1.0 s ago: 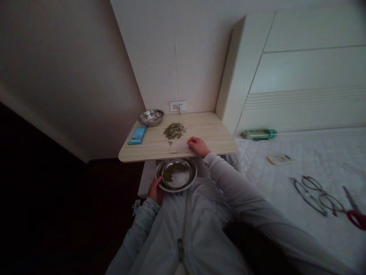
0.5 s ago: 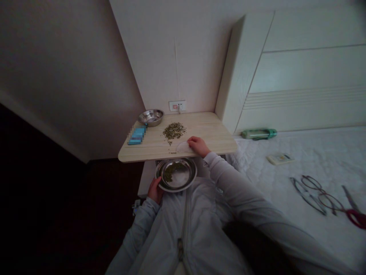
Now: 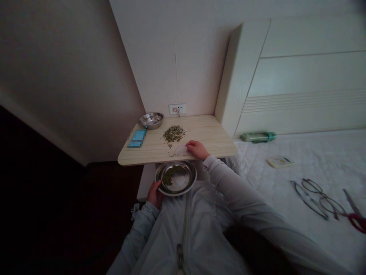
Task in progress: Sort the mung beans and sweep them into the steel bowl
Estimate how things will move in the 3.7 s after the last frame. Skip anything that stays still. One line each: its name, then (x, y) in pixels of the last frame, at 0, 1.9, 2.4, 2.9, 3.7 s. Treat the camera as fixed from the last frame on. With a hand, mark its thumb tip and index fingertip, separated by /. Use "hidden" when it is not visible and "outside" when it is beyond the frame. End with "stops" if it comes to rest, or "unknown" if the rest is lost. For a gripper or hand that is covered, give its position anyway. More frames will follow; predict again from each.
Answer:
clear plastic scraper: (181, 150) (176, 150) (176, 151) (175, 153) (195, 145)
right hand: (188, 147)/(185, 147) (184, 147)/(181, 147) (183, 148)/(180, 149) (183, 150)/(180, 150) (204, 145)/(202, 144)

